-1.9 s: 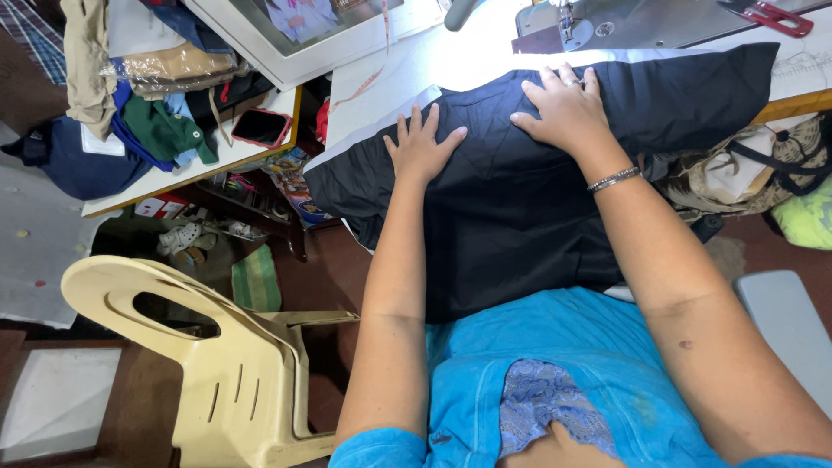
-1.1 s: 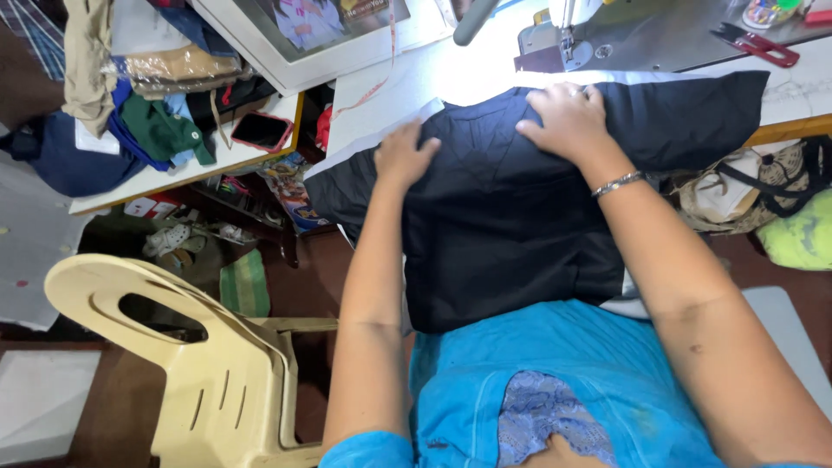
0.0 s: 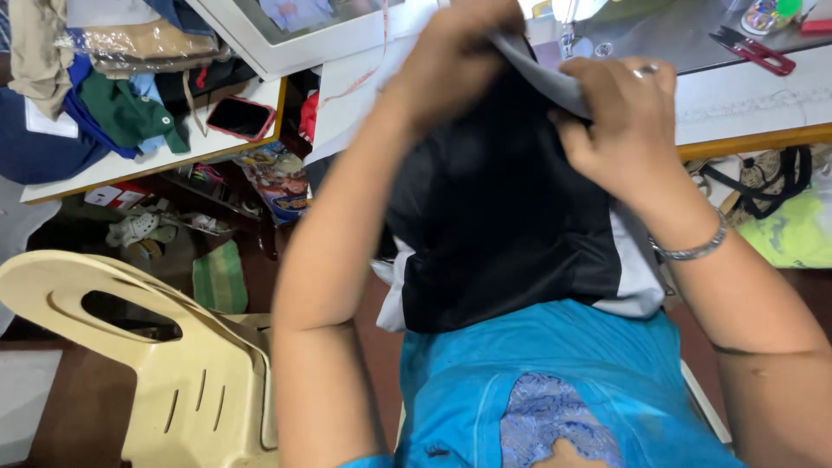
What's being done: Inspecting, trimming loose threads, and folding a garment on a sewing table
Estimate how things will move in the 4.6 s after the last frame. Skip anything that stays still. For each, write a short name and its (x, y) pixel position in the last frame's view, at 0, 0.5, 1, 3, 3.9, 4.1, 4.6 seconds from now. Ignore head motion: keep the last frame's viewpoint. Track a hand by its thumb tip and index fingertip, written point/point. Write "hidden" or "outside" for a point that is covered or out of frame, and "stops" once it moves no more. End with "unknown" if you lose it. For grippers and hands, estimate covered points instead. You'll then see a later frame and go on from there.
black shirt with light gray panels: (507, 195) (393, 136) (473, 141) (487, 177) (291, 86) (492, 129) (482, 150)
right hand: (560, 117)/(564, 72) (549, 223)/(539, 220) unknown

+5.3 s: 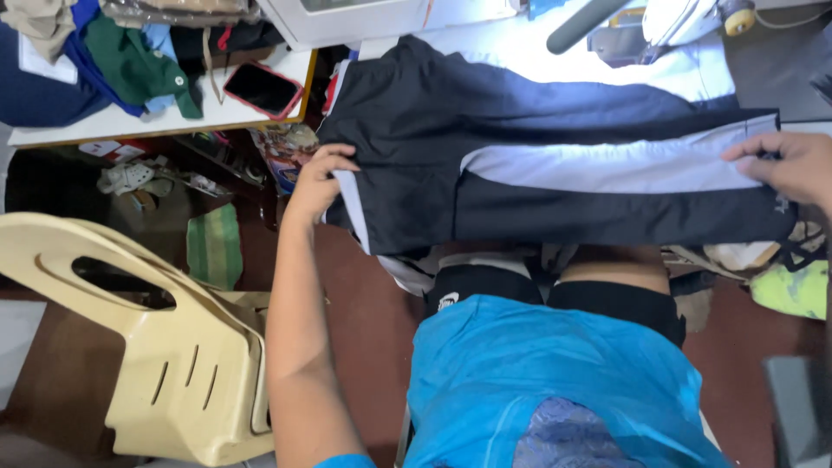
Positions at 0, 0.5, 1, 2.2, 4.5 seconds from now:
black shirt with light gray panels: (533, 146) (537, 149) (537, 148) (556, 137) (566, 144)
left hand: (343, 178)/(355, 166) (335, 110)/(336, 99) (345, 68)/(338, 64) (353, 25)/(346, 12) (397, 25)/(375, 27)
right hand: (739, 163)/(726, 153) (736, 124)/(755, 84) (717, 108)/(726, 106) (775, 71)/(824, 31) (760, 128)/(763, 109)

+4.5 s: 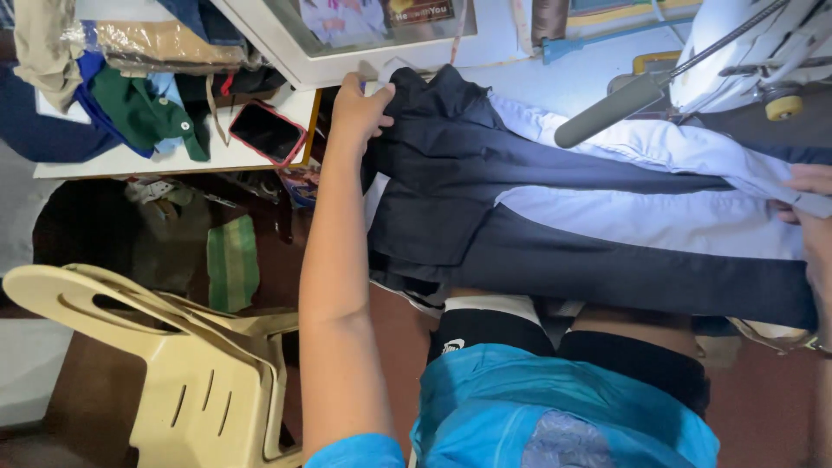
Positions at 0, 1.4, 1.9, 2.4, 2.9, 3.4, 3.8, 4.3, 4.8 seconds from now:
black shirt with light gray panels: (572, 202) (576, 211) (579, 250) (578, 254) (584, 212) (594, 214) (599, 218) (603, 219) (592, 220)
left hand: (390, 83)/(369, 80) (340, 126)/(334, 124) (347, 215)/(330, 230) (465, 229)/(462, 190) (380, 137)/(368, 119) (410, 140)/(395, 140) (426, 141)/(397, 128) (436, 140)/(413, 113) (486, 202)/(470, 155)
right hand: (792, 186)/(796, 165) outside/(808, 198) outside/(808, 253) (715, 279)/(714, 229) unknown

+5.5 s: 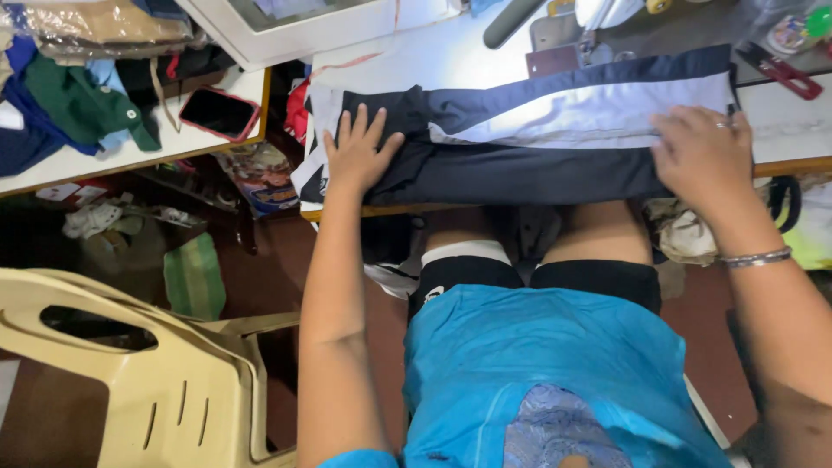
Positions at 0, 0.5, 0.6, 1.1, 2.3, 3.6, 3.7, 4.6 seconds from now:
black shirt with light gray panels: (520, 140) (533, 140) (526, 139) (530, 144) (430, 161) (308, 102) (353, 105) (387, 144)
left hand: (404, 134)/(385, 110) (455, 131)/(451, 102) (451, 134)/(450, 104) (558, 142)/(540, 105) (430, 187)/(453, 172) (296, 178)/(306, 142) (334, 155)/(365, 125) (455, 180)/(430, 136)
right hand: (655, 143)/(649, 118) (733, 135)/(711, 113) (712, 157)/(697, 139) (700, 148)/(737, 145) (344, 106)/(329, 47) (416, 95)/(339, 81) (444, 69)/(346, 64) (482, 109)/(469, 95)

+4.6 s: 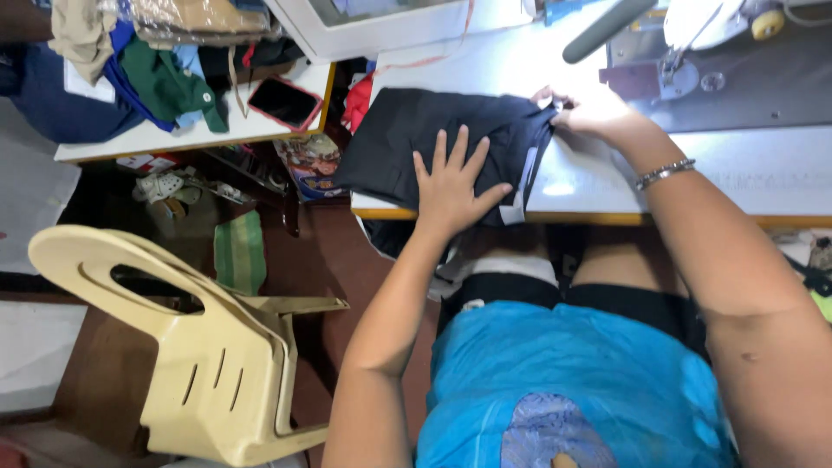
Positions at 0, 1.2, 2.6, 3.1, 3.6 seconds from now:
black shirt with light gray panels: (442, 146) (443, 148) (481, 111) stops
crumpled dark garment: (387, 237) (387, 237) (387, 237) (371, 198) (374, 211)
left hand: (508, 189)/(487, 142) (529, 191)/(486, 146) (415, 240)/(381, 230) (390, 240)/(381, 247) (398, 233)/(406, 230)
right hand: (545, 119)/(533, 103) (576, 112)/(533, 124) (556, 171)/(531, 135) (556, 160)/(533, 128) (550, 153)/(528, 118)

